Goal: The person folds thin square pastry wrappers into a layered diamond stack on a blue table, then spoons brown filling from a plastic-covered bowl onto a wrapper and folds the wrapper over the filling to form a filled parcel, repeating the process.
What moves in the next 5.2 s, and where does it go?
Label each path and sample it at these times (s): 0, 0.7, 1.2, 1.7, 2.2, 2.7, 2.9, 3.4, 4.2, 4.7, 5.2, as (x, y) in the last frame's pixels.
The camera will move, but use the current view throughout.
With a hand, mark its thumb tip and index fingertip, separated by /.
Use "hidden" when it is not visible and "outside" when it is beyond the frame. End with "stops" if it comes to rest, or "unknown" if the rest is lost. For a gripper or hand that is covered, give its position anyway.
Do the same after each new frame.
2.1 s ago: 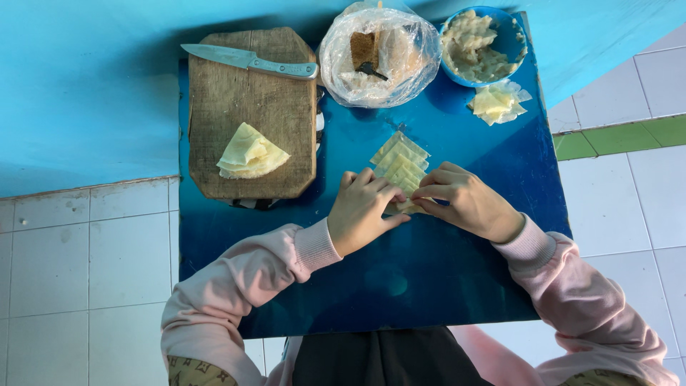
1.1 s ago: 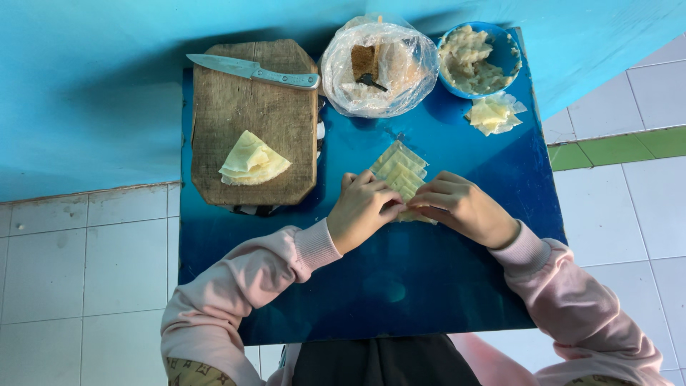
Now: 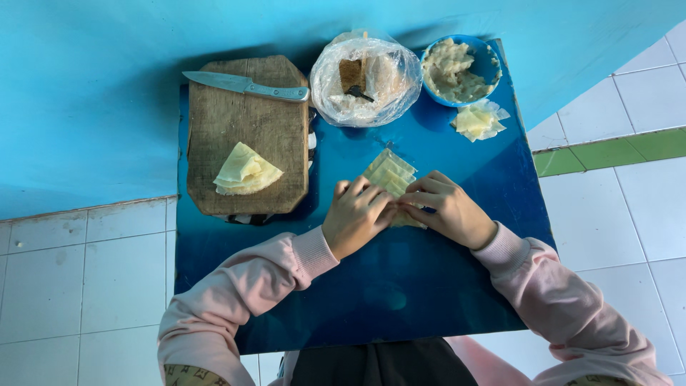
thin pastry wrapper for a filled parcel: (397, 203) (396, 194) (392, 191) (417, 169) (532, 304) (477, 377) (460, 356) hidden hidden hidden hidden
left hand: (394, 209)/(388, 201) (393, 202)/(389, 195) (384, 210)/(384, 204) (388, 219)/(385, 217) (391, 246)/(387, 247) (388, 255)/(385, 257) (389, 249)/(387, 251) (394, 236)/(392, 238) (397, 252)/(398, 248) (382, 236)/(389, 232) (376, 224)/(383, 215)
right hand: (406, 212)/(401, 201) (407, 207)/(399, 190) (405, 204)/(397, 185) (426, 178)/(428, 165) (556, 322)/(548, 307) (477, 379)/(468, 358) (450, 338)/(441, 334) (457, 306)/(443, 304) (445, 303)/(434, 296) (503, 336)/(492, 327) (370, 113)/(356, 91)

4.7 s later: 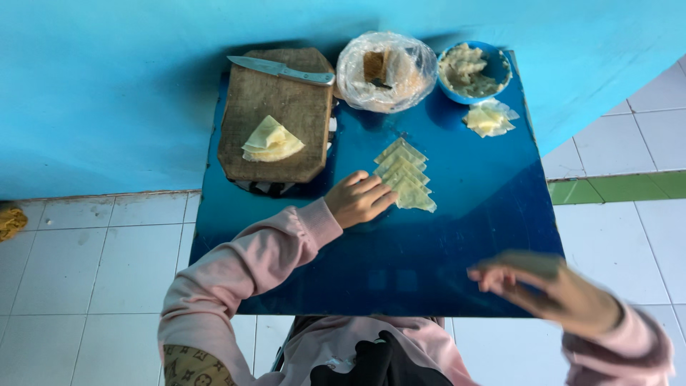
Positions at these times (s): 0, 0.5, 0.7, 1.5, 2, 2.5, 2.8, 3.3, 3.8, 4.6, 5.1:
small dark spoon: (381, 84) (381, 84) (375, 71) (382, 69) (385, 69) (406, 82) (420, 168) (409, 192) (424, 192) (432, 139) (376, 54)
left hand: (387, 198)/(394, 193) (383, 187)/(390, 178) (381, 183)/(389, 179) (383, 182)/(385, 176) (383, 184)/(385, 175) (381, 182)/(379, 177) (382, 188)/(376, 181) (388, 194)/(380, 189) (385, 196)/(380, 191) (382, 190)/(380, 185) (380, 182)/(377, 176)
right hand: (497, 290)/(485, 279) (385, 84)/(374, 63) (376, 60)/(371, 50) (384, 43)/(381, 43) (393, 40)/(388, 44) (424, 54)/(415, 60) (439, 146)/(432, 150) (422, 199)/(418, 188) (442, 183)/(437, 180) (453, 122)/(447, 122) (369, 47)/(368, 39)

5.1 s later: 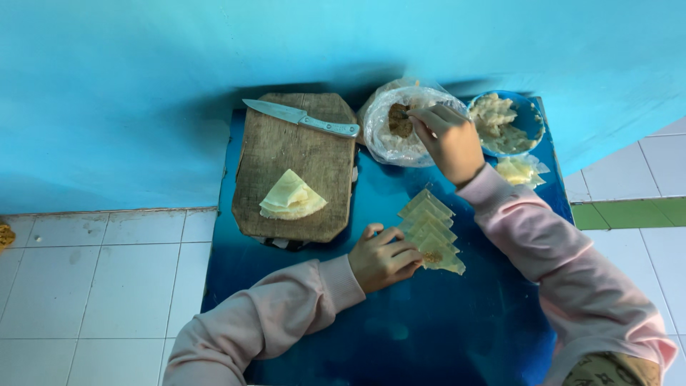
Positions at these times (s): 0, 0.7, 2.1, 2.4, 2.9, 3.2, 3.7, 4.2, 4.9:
small dark spoon: (408, 112) (408, 114) (448, 264) (447, 268) (448, 258) (459, 258) (452, 139) (405, 135) (405, 135)
left hand: (419, 264)/(417, 258) (419, 264)/(416, 254) (421, 278)/(416, 274) (424, 280)/(417, 273) (423, 279)/(417, 274) (419, 275)/(419, 272) (412, 270)/(423, 265) (417, 264)/(427, 258) (422, 269)/(432, 260)
right hand: (413, 122)/(412, 114) (420, 105)/(419, 99) (470, 287)/(466, 275) (470, 293)/(464, 281) (481, 260)/(472, 256) (492, 261)/(482, 257) (483, 156)/(477, 146) (428, 152)/(419, 132) (464, 281)/(468, 266)

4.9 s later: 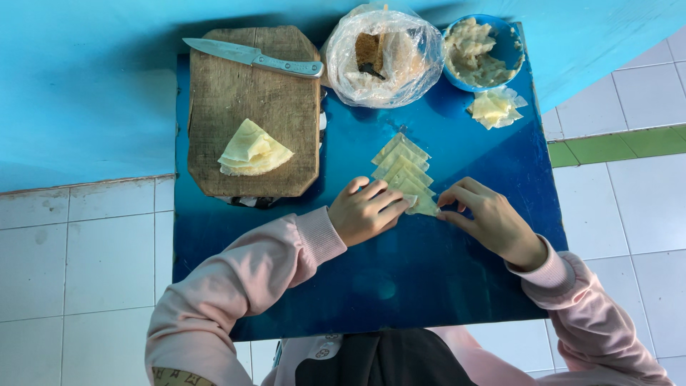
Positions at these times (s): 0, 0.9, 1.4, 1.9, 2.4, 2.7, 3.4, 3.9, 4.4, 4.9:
left hand: (398, 211)/(407, 201) (403, 214)/(403, 201) (405, 215)/(407, 198) (404, 214)/(409, 199) (407, 217)/(410, 200) (413, 209)/(411, 199) (405, 203)/(410, 193) (408, 209)/(410, 200) stops
right hand: (440, 218)/(443, 204) (413, 215)/(416, 191) (425, 215)/(422, 199) (428, 216)/(426, 202) (434, 213)/(426, 201) (429, 202)/(429, 191) (429, 199)/(425, 190) (427, 206)/(424, 195) stops

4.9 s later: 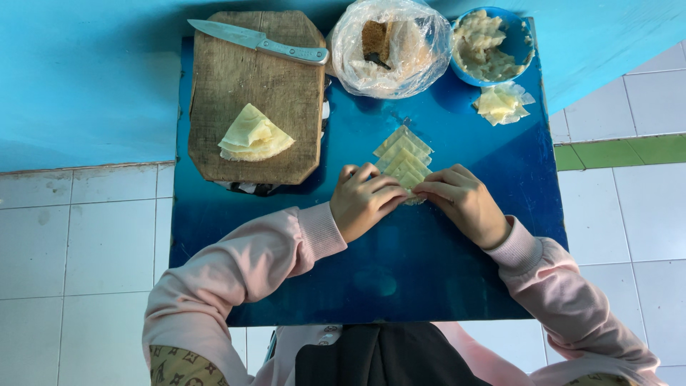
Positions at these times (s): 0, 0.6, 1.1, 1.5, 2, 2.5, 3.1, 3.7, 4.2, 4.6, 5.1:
thin pastry wrapper for a filled parcel: (413, 193) (412, 191) (411, 189) (411, 189) (413, 187) (412, 184) (409, 171) (407, 162) (404, 152) (472, 195) (469, 340)
left hand: (402, 201)/(401, 195) (404, 200)/(400, 194) (401, 197)/(397, 190) (402, 195)/(403, 187) (405, 196)/(403, 187) (408, 194)/(404, 183) (407, 182)/(403, 171) (400, 179)/(404, 158) (400, 181)/(400, 143) (400, 190)/(402, 156) (395, 217)/(404, 206)
right hand: (423, 200)/(418, 188) (422, 195)/(417, 186) (419, 188)/(416, 183) (420, 188)/(416, 183) (424, 191)/(419, 182) (423, 195)/(418, 182) (421, 182)/(415, 169) (417, 178)/(411, 163) (411, 163)/(412, 149) (488, 211)/(484, 194) (478, 337)/(462, 325)

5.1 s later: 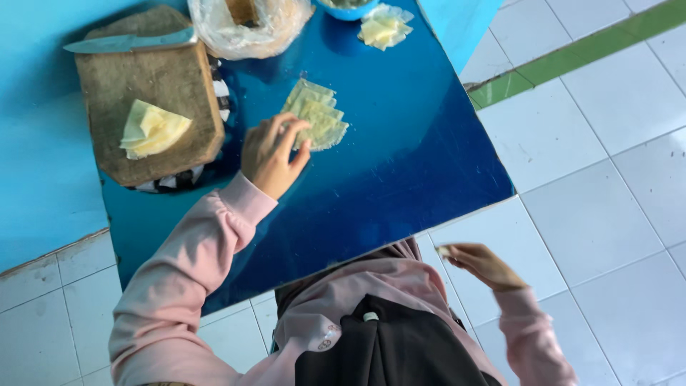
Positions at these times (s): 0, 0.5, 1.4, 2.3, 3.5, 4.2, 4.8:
small dark spoon: (254, 14) (254, 14) (254, 14) (254, 14) outside outside outside
left hand: (307, 141)/(307, 123) (307, 144)/(304, 130) (310, 150)/(309, 134) (293, 135)/(295, 116) (290, 126)/(287, 119) (288, 127)/(282, 121) (288, 126)/(279, 121)
right hand: (448, 244)/(433, 242) (415, 217)/(408, 217) (421, 241)/(415, 235) (276, 40)/(260, 5) outside outside outside

